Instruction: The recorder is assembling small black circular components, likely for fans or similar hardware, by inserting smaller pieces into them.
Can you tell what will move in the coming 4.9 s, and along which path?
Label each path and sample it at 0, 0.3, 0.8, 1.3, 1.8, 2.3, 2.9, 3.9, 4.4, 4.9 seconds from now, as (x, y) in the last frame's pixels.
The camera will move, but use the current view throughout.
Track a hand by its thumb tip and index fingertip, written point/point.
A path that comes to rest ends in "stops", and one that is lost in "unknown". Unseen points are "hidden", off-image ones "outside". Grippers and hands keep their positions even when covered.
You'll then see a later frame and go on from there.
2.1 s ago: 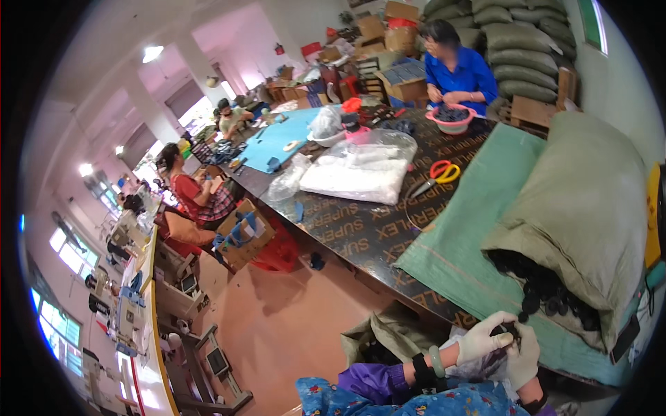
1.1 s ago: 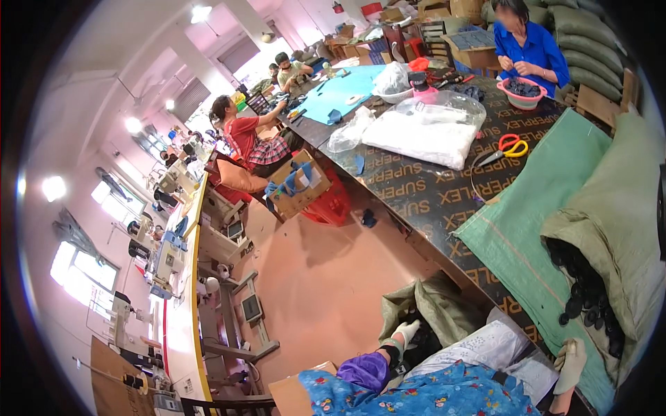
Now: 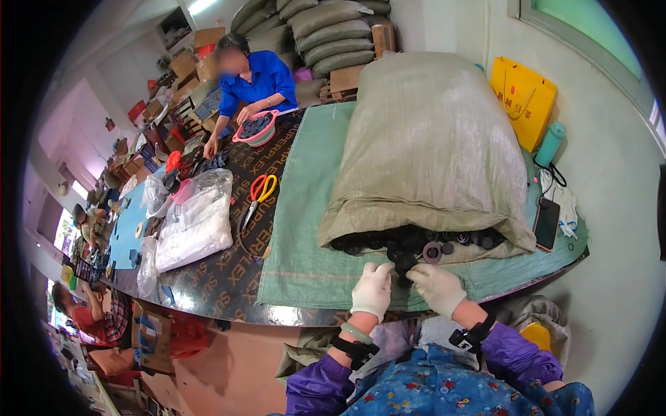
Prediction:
black plastic disc: (402, 266) (410, 278) (401, 279) (394, 277) (404, 283) (415, 299) (413, 300) (379, 297) hidden hidden
left hand: (390, 277)/(392, 265) (405, 276)/(413, 262) (399, 285)/(401, 274) (386, 280)/(385, 267) (402, 289)/(399, 276) (413, 299)/(414, 298) (422, 309)/(414, 286) (376, 297)/(376, 285) (349, 282)/(353, 276) (396, 273)/(393, 258)
right hand: (418, 287)/(413, 276) (412, 301)/(410, 289) (438, 286)/(439, 276) (436, 291)/(435, 280) (433, 291)/(434, 281) (419, 308)/(419, 293) (422, 300)/(420, 291) (386, 292)/(388, 284) (376, 276)/(377, 271) (434, 290)/(433, 281)

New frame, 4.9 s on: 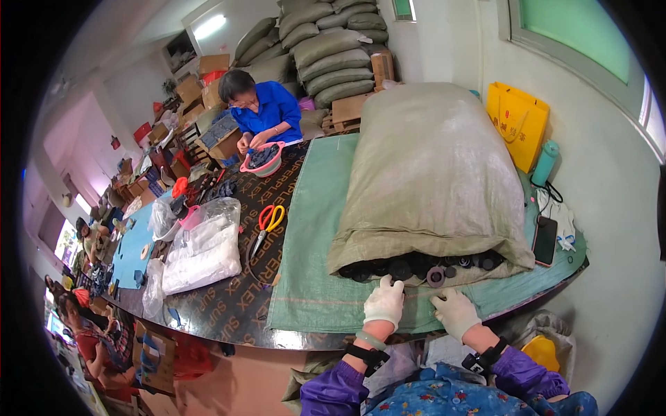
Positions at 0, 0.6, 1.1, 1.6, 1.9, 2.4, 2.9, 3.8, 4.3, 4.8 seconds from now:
black plastic disc: (400, 272) (415, 317) (419, 317) (425, 318) (423, 316) hidden hidden hidden hidden hidden
purplish-grey disc with dark centre: (436, 277) (436, 277) (436, 277) (436, 277) (436, 277) (440, 270) (430, 289) (405, 328) stops
left hand: (402, 296)/(398, 283) (413, 318)/(413, 314) (424, 324)/(418, 307) (429, 323)/(424, 307) (417, 310)/(418, 295) (437, 283)/(440, 270) (434, 300)/(434, 290) (411, 327)/(414, 314) (410, 329)/(412, 313) (416, 333)/(411, 311)
right hand: (438, 312)/(437, 303) (418, 327)/(416, 312) (428, 318)/(426, 311) (430, 319)/(430, 316) (438, 308)/(438, 305) (448, 285)/(445, 272) (452, 289)/(453, 283) (412, 334)/(417, 317) stops

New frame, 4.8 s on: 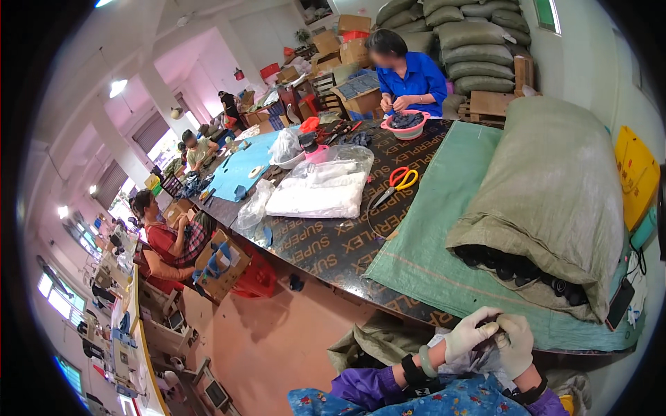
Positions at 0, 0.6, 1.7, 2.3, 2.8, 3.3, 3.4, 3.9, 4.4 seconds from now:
black plastic disc: hidden hidden hidden hidden (494, 295) (484, 308) (489, 309) (502, 320) (507, 323)
left hand: (498, 333)/(501, 311) (498, 329)/(502, 313) (365, 357)/(360, 354) (493, 292)/(500, 275) (493, 303)/(492, 291) (481, 306)/(481, 302) (485, 305)/(482, 302) (506, 325)/(509, 306) (510, 332)/(512, 309)
right hand: (496, 333)/(503, 322) (499, 330)/(504, 323) (531, 319)/(529, 317) (524, 294)/(525, 281) (512, 291)/(516, 284) (511, 319)/(514, 312) (510, 323)/(513, 315) (506, 327)/(512, 315) (516, 324)/(516, 320)

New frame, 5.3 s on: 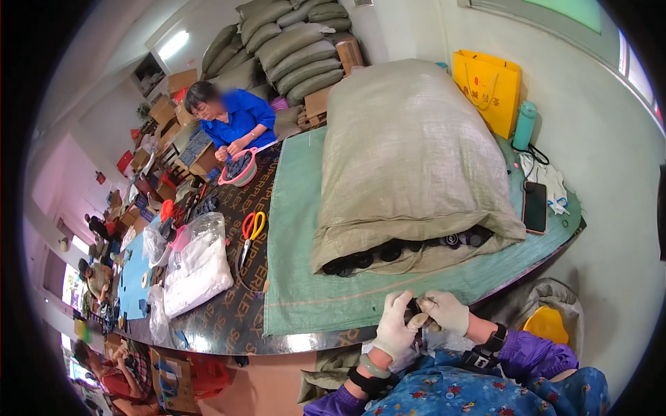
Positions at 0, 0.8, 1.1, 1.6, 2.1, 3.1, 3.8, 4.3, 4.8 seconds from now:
left hand: (424, 312)/(411, 290) (398, 232)/(383, 231) (401, 259)/(394, 244) (395, 282)/(391, 275) (400, 293)/(399, 292) (421, 314)/(409, 289) (419, 318)/(410, 299) (414, 319)/(412, 303) (390, 298)/(391, 293)
right hand: (419, 302)/(420, 310) (434, 279)/(434, 272) (431, 287)/(430, 277) (430, 290)/(430, 279) (410, 308)/(413, 292) (421, 306)/(419, 297) (419, 316)/(419, 304) (417, 313)/(420, 305) (417, 297)/(415, 285)

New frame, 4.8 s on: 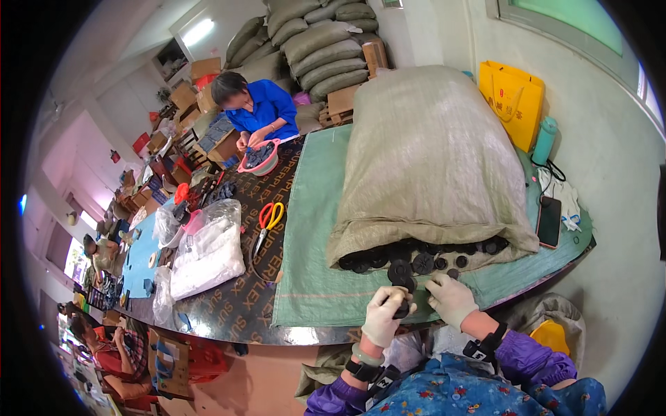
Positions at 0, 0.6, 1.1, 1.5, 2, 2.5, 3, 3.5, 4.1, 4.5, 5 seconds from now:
black plastic disc: (404, 285) (398, 277) (411, 303) (413, 317) (408, 317) (400, 319) (405, 330) hidden hidden hidden hidden
left hand: (405, 297)/(407, 293) (407, 293)/(400, 287) (410, 305)/(408, 302) (414, 313)/(419, 303) (417, 325)/(405, 300) (406, 322)/(402, 306) (407, 339)/(396, 316) (321, 380)/(323, 377) (321, 354)/(324, 353) (406, 277)/(403, 257) (413, 285)/(405, 267)
right hand: (430, 299)/(429, 287) (434, 299)/(437, 292) (421, 314)/(423, 297) (419, 321)/(417, 307) (415, 313)/(416, 309) (410, 317)/(412, 311) (411, 317)/(412, 317) (444, 295)/(444, 296) (445, 291)/(442, 287) (456, 262)/(452, 247) (463, 274)/(458, 261)

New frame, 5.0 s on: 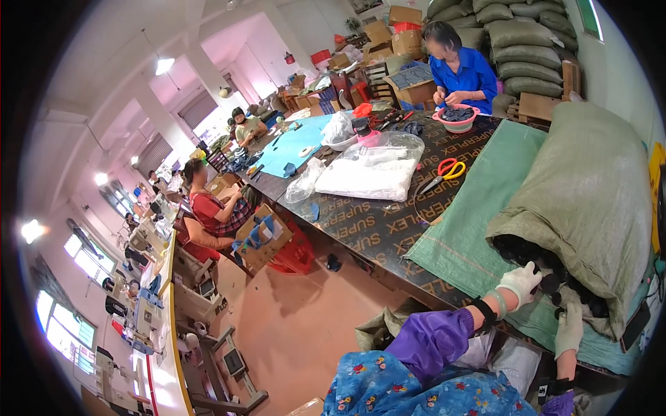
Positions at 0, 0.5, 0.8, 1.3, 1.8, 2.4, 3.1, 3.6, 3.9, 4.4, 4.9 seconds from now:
black plastic disc: (551, 283) (551, 283) (551, 283) (542, 299) (543, 308) (526, 331) hidden hidden hidden hidden hidden
black plastic disc: hidden hidden hidden hidden (524, 291) (524, 291) (526, 297) (518, 311) (517, 313) (526, 319) (531, 322)
left hand: (529, 297)/(534, 278) (528, 286)/(529, 277) (527, 278)/(527, 271) (538, 292)/(534, 290) (538, 323)/(550, 298) (526, 336)/(535, 312) (524, 304)/(524, 295) (521, 312)/(521, 306) (520, 311)/(521, 310) (532, 317)/(535, 314) (536, 329)/(541, 314)
right hand: (563, 317)/(567, 304) (567, 327)/(570, 314) (562, 333)/(566, 321) (556, 319)/(564, 305) (552, 310)/(544, 308) (532, 325)/(527, 327) (551, 324)/(554, 321) (553, 330)/(555, 320) (557, 328)/(561, 316) (532, 333)/(539, 318) (533, 329)/(542, 318)

